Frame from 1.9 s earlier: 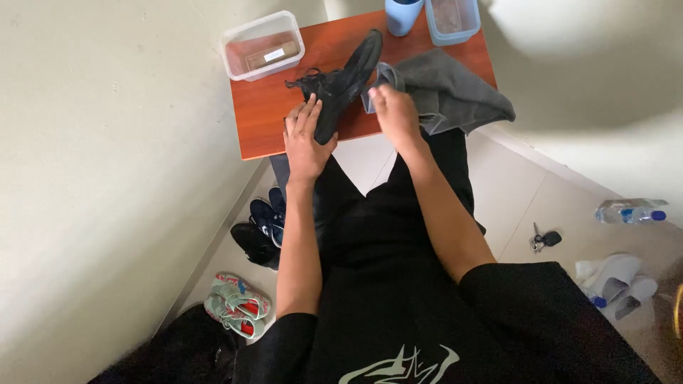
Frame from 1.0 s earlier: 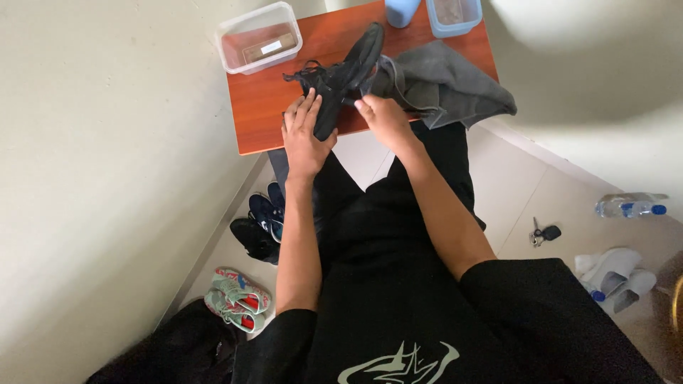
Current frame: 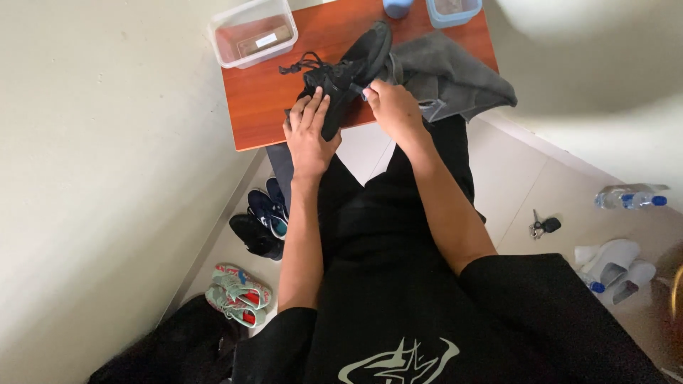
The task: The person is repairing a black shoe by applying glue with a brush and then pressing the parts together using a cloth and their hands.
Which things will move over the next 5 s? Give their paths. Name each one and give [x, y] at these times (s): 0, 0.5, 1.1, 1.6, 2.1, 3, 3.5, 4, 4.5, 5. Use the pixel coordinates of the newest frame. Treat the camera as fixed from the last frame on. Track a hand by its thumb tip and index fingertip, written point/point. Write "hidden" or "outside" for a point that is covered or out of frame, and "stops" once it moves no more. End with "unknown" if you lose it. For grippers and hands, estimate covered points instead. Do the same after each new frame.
small dark brush: [361, 91] [361, 86] [369, 75] [351, 103] [347, 105] [363, 91] [366, 88] [368, 87] [369, 86] [355, 106]
right hand: [367, 91]/[375, 99] [366, 90]/[374, 98] [374, 78]/[381, 89] [357, 104]/[361, 108] [352, 108]/[356, 114] [372, 95]/[376, 102] [373, 91]/[380, 100] [375, 87]/[379, 97] [374, 88]/[379, 96] [362, 110]/[370, 115]

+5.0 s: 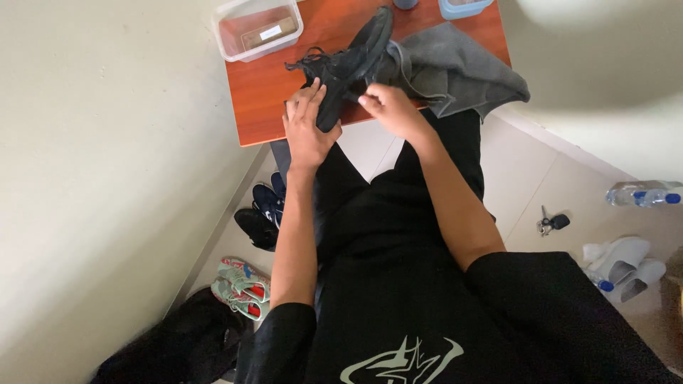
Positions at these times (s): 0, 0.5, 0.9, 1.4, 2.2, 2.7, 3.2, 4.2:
small dark brush: [356, 98] [363, 81] [382, 63] [388, 60] [354, 89] [368, 77] [347, 103] [353, 93]
right hand: [364, 102]/[372, 108] [371, 83]/[377, 88] [388, 67]/[396, 74] [394, 64]/[401, 71] [359, 93]/[364, 95] [370, 81]/[376, 82] [352, 105]/[360, 112] [359, 97]/[367, 104]

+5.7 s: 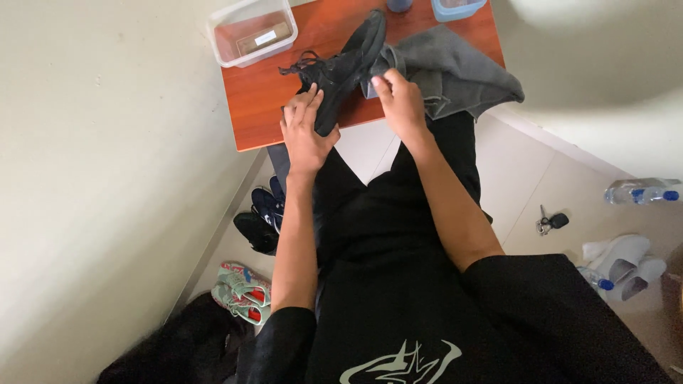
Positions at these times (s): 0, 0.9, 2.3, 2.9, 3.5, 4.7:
small dark brush: [371, 77] [359, 87] [376, 70] [341, 111] [375, 71] [349, 98]
right hand: [375, 81]/[382, 88] [360, 92]/[369, 97] [380, 67]/[383, 83] [351, 114]/[362, 122] [379, 76]/[387, 81] [354, 101]/[364, 106]

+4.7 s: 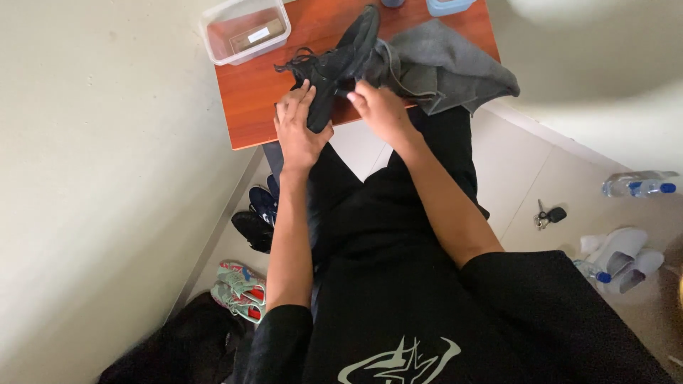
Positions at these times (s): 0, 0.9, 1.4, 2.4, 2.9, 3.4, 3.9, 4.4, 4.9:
small dark brush: [345, 94] [364, 69] [342, 100] [350, 88] [355, 82] [371, 65] [342, 101] [364, 70] [365, 70]
right hand: [350, 97]/[360, 102] [371, 73]/[381, 79] [350, 103]/[362, 108] [355, 89]/[366, 97] [359, 85]/[368, 89] [376, 69]/[385, 73] [351, 103]/[357, 111] [371, 72]/[377, 78] [370, 74]/[380, 81]

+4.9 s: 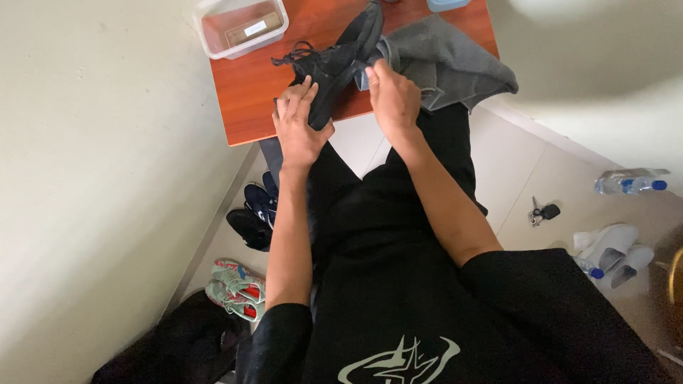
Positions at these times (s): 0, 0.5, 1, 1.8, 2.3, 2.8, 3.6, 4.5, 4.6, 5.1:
small dark brush: [365, 67] [335, 102] [374, 59] [340, 100] [381, 59] [342, 100] [378, 59] [347, 93] [356, 83] [381, 55]
right hand: [370, 71]/[379, 78] [342, 104]/[348, 110] [379, 63]/[387, 69] [345, 100]/[349, 102] [385, 64]/[392, 68] [351, 103]/[357, 109] [384, 64]/[392, 70] [353, 96]/[358, 98] [363, 87]/[369, 87] [387, 59]/[395, 65]

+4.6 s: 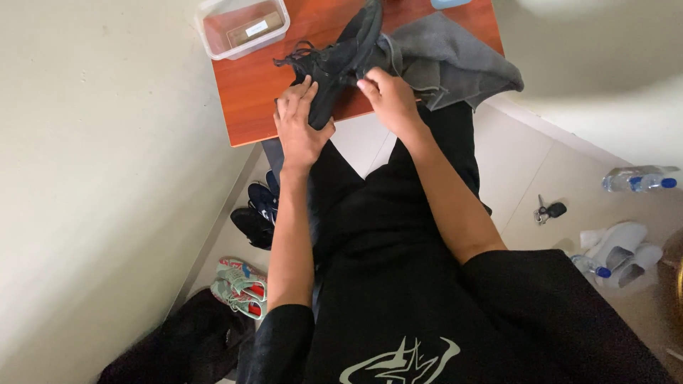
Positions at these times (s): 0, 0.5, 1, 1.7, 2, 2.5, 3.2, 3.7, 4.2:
small dark brush: [355, 81] [380, 53] [350, 85] [354, 79] [368, 62] [359, 72] [349, 82] [373, 60] [343, 92]
right hand: [362, 85]/[368, 85] [386, 56]/[394, 63] [355, 84]/[365, 92] [360, 82]/[370, 89] [375, 65]/[388, 78] [364, 74]/[377, 82] [351, 86]/[360, 90] [378, 64]/[389, 70] [350, 96]/[358, 103]

